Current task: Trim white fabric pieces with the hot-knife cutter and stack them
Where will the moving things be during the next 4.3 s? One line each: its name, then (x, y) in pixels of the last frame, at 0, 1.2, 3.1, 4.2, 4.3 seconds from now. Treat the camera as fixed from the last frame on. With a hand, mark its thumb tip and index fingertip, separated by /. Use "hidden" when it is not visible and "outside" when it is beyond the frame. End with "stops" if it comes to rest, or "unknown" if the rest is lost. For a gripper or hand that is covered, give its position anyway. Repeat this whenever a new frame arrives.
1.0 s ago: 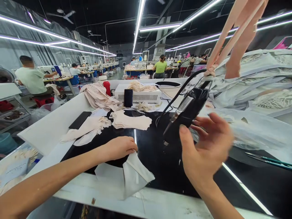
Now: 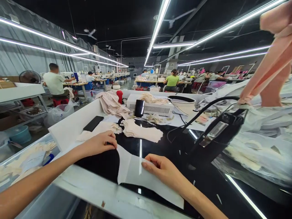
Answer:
white fabric piece: (144, 174) (144, 172) (145, 135) (142, 129) (142, 130)
left hand: (114, 146)/(116, 150) (129, 155)/(131, 153) (134, 120)/(130, 125) (111, 124)/(109, 122) (111, 124)/(109, 122)
right hand: (140, 162)/(147, 171) (148, 162)/(146, 163) (149, 131)/(150, 137) (145, 135)/(143, 135) (141, 140)/(139, 141)

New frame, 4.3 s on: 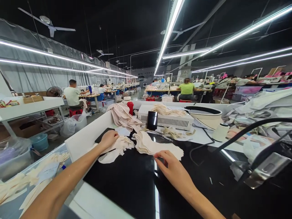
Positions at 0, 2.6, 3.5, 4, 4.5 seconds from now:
black hot-knife cutter: (267, 165) (267, 165) (234, 163) (219, 162) (207, 156)
white fabric piece: hidden (151, 202) (153, 216) (150, 217) (149, 217)
left hand: (122, 137)/(119, 134) (156, 175)/(160, 177) outside outside outside

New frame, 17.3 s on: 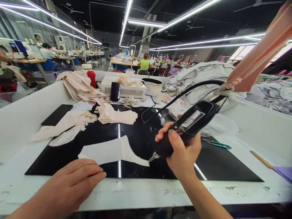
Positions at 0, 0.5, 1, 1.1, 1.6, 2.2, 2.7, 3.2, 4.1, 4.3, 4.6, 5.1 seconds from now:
black hot-knife cutter: (186, 128) (194, 129) (193, 129) (193, 130) (191, 130) (191, 130) (191, 130) (188, 132) (191, 127) (182, 125) (176, 125) (186, 127)
white fabric piece: (113, 151) (110, 153) (110, 153) stops
left hand: (88, 185)/(109, 179) (147, 162)/(148, 166) (146, 164)/(143, 170) (146, 164)/(143, 169) (146, 164)/(143, 169) (138, 166)/(137, 172) (139, 165)/(138, 171) (138, 164)/(138, 169) (135, 162)/(134, 168) stops
right hand: (166, 126)/(176, 121) (172, 130)/(179, 129) (172, 133)/(178, 130) (172, 133)/(177, 130) (171, 134)/(174, 130) (170, 133)/(175, 130) (170, 134)/(174, 131) (169, 135)/(173, 131) (169, 129)/(178, 120) (162, 127)/(169, 121) (156, 127)/(164, 122) (163, 129)/(173, 122)

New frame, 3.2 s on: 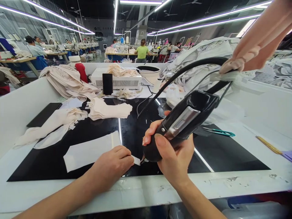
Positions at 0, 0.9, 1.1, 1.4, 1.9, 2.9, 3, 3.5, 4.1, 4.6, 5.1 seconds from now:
black hot-knife cutter: (179, 125) (184, 118) (172, 117) (165, 117) (177, 118) (187, 123) (184, 125) (176, 128) (167, 110) (165, 113) (159, 113)
white fabric piece: (97, 151) (99, 153) (99, 153) (99, 153) (98, 153) (99, 153) (98, 153) (98, 152) (117, 158) (112, 172) (111, 172)
left hand: (131, 161)/(131, 166) (127, 159)/(127, 165) (127, 159)/(127, 165) (127, 160)/(127, 165) (127, 160)/(127, 165) (127, 159)/(126, 164) (126, 160)/(127, 164) (126, 157)/(128, 161) (116, 164)/(117, 172) (126, 159)/(131, 148) (125, 165)/(129, 152)
right hand: (155, 131)/(163, 124) (157, 122)/(169, 110) (148, 121)/(158, 113) (142, 122)/(153, 115) (152, 123)/(163, 114) (157, 128)/(170, 113) (157, 129)/(169, 113) (155, 128)/(165, 116) (150, 110)/(159, 110) (146, 114)/(156, 114) (139, 116)/(149, 113)

